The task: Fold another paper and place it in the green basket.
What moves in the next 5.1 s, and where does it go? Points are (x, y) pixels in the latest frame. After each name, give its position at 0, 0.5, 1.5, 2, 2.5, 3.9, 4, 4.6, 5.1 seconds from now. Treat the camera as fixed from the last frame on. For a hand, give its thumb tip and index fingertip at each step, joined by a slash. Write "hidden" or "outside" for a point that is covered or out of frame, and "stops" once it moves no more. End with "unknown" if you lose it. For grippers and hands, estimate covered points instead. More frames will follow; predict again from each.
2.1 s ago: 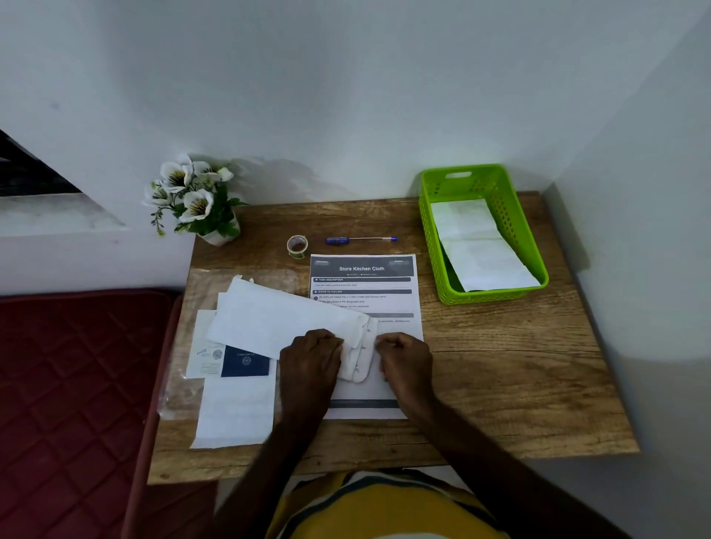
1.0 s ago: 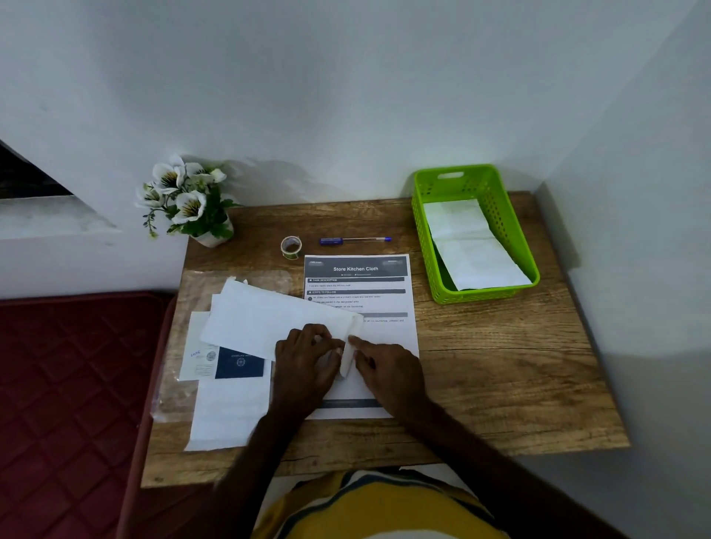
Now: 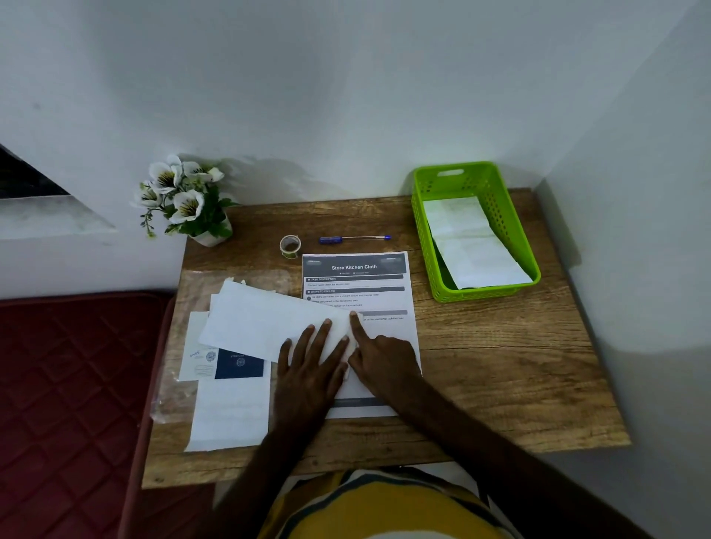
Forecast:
long white envelope: (281, 326) (280, 327) (282, 327) (280, 327) (278, 328) (349, 344) (357, 346) (361, 353) (361, 354)
left hand: (342, 366)/(341, 337) (342, 368)/(339, 335) (345, 374)/(340, 335) (337, 356)/(337, 334) (354, 325)/(336, 307) (322, 272)/(322, 275) (323, 274)/(320, 281) (298, 255)/(287, 256) (305, 239)/(292, 249)
right hand: (350, 352)/(352, 310) (361, 361)/(358, 326) (360, 307)/(365, 305) (356, 337)/(359, 325) (352, 346)/(355, 329) (379, 271)/(378, 281) (380, 270)/(380, 277) (378, 283)/(377, 276) (378, 283)/(376, 276)

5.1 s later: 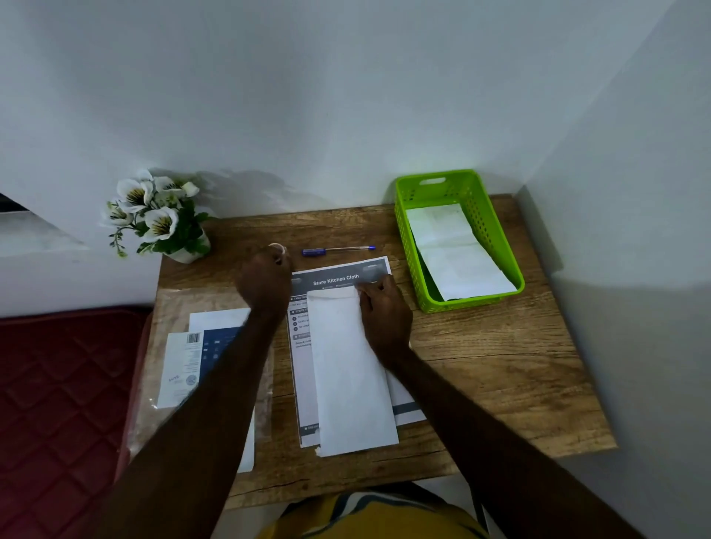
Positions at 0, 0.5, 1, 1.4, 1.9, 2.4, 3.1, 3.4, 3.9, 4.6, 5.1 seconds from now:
small roll of stamps: (277, 251) (329, 289) (335, 304) (337, 309) (340, 309) (333, 311) (270, 255) stops
small teal postage stamp: hidden hidden hidden hidden hidden (352, 295) (360, 309) (360, 310) (358, 315) (347, 313) (350, 312)
left hand: (287, 253)/(274, 263) (324, 294)/(324, 292) (326, 308)/(325, 302) (328, 311)/(330, 306) (332, 311)/(334, 308) (325, 313)/(324, 305) (267, 264)/(258, 262) (307, 287)/(296, 277) (354, 333)/(343, 317) (341, 310)/(337, 309) (340, 312)/(337, 306)
right hand: (364, 296)/(362, 288) (337, 293)/(340, 276) (345, 301)/(346, 292) (350, 301)/(352, 294) (351, 298)/(352, 293) (358, 290)/(358, 293) (366, 306)/(362, 310) (365, 308)/(362, 312) (364, 313)/(360, 319) (376, 306)/(362, 323) (358, 315)/(359, 319)

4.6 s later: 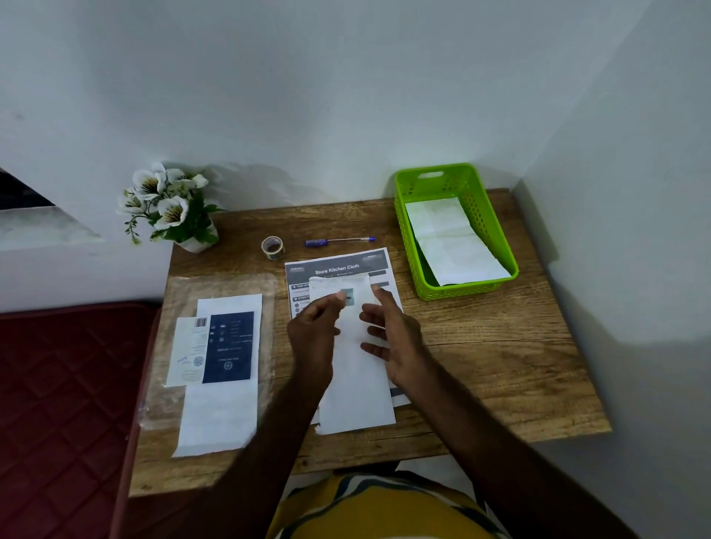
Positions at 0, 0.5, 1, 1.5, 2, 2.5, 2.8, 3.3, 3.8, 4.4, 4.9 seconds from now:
small teal postage stamp: (347, 297) (349, 295) (342, 288) (346, 276) (355, 276) (349, 307) (347, 308) (347, 293) (361, 282) stops
left hand: (340, 293)/(337, 293) (339, 295)/(337, 291) (336, 296)/(332, 293) (331, 295)/(343, 286) (334, 292)/(333, 279) (348, 296)/(344, 284) (348, 301)/(347, 297) (342, 285)/(340, 281) (358, 270)/(359, 272) stops
right hand: (374, 289)/(361, 307) (356, 298)/(358, 303) (350, 298)/(352, 305) (346, 285)/(343, 289) (353, 285)/(352, 286) (355, 305)/(361, 302) (350, 305)/(358, 301) (347, 297)/(348, 307) (362, 287)/(360, 295) stops

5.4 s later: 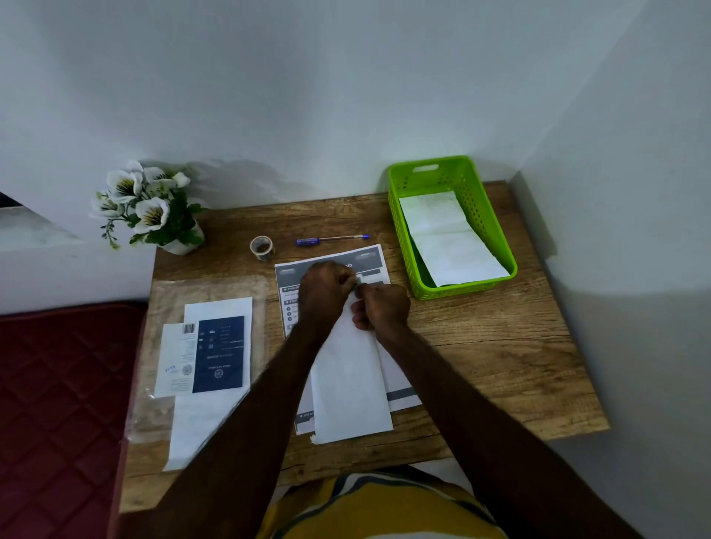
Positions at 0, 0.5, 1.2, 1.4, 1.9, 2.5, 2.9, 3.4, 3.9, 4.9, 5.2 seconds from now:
left hand: (355, 278)/(354, 277) (355, 278)/(352, 279) (346, 276)/(342, 271) (345, 275)/(343, 271) (345, 276)/(341, 271) (344, 276)/(342, 271) (344, 276)/(342, 271) (345, 276)/(342, 270) (346, 274)/(344, 271) (340, 282)/(324, 279) (335, 283)/(332, 278)
right hand: (358, 289)/(358, 298) (357, 283)/(357, 300) (354, 305)/(360, 277) (349, 316)/(353, 286) (349, 316)/(360, 280) (352, 316)/(358, 286) (358, 306)/(365, 280) (361, 299)/(365, 272) (348, 320)/(356, 286) (348, 323)/(357, 288) (359, 285)/(368, 253)

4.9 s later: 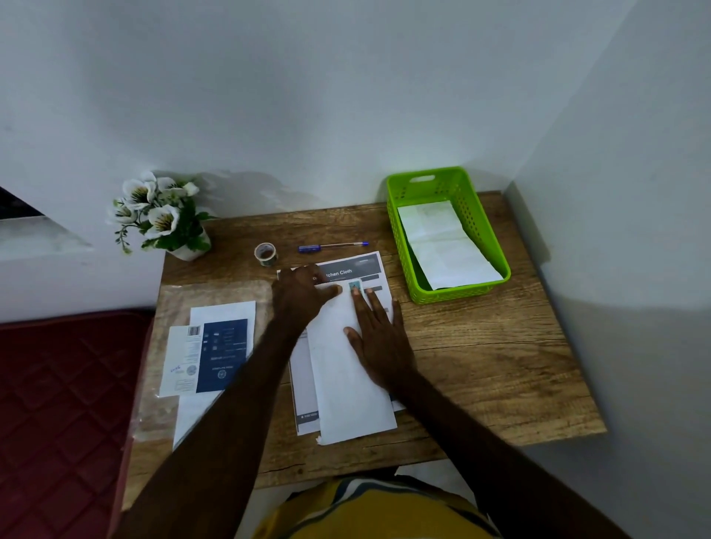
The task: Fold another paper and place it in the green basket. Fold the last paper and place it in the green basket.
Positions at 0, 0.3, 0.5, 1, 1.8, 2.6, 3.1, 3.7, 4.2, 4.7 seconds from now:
long white envelope: (347, 359) (345, 356) (343, 350) (333, 343) (336, 345) (342, 335) (342, 334) (461, 187) (452, 243) (448, 246)
small teal postage stamp: (355, 287) (356, 282) (353, 273) (356, 269) (354, 275) (350, 260) (351, 260) hidden hidden hidden
left hand: (340, 287)/(325, 284) (335, 286)/(332, 282) (331, 278)/(331, 276) (319, 268)/(312, 266) (306, 265)/(315, 269) (298, 262)/(309, 266) (302, 258)/(309, 261) (298, 260)/(310, 259) (306, 278)/(313, 275) (324, 315)/(320, 291)
right hand: (347, 326)/(356, 292) (358, 288)/(366, 257) (345, 274)/(346, 268) (348, 270)/(347, 272) (351, 272)/(349, 274) (353, 354)/(350, 349) (362, 362)/(356, 356) (498, 236)/(494, 233) (426, 263)/(434, 260) (353, 317)/(352, 303)

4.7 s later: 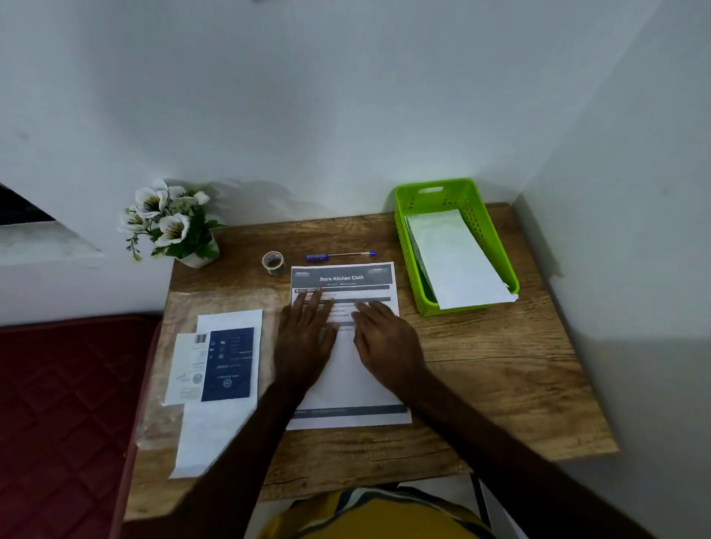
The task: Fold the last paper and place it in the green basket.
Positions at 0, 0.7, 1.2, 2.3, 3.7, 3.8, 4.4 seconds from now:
printed instruction sheet: (347, 341) (350, 349) (349, 349) (346, 366) (341, 362) (347, 357) (345, 350)
left hand: (330, 325)/(327, 300) (330, 310)/(320, 267) (329, 311)/(323, 266) (332, 331)/(324, 301) (340, 329)/(328, 298) (334, 317)/(326, 299) (337, 352)/(329, 318)
right hand: (360, 328)/(358, 313) (363, 298)/(363, 272) (359, 309)/(355, 271) (353, 331)/(360, 300) (357, 325)/(352, 292) (359, 309)/(352, 295) (357, 352)/(357, 317)

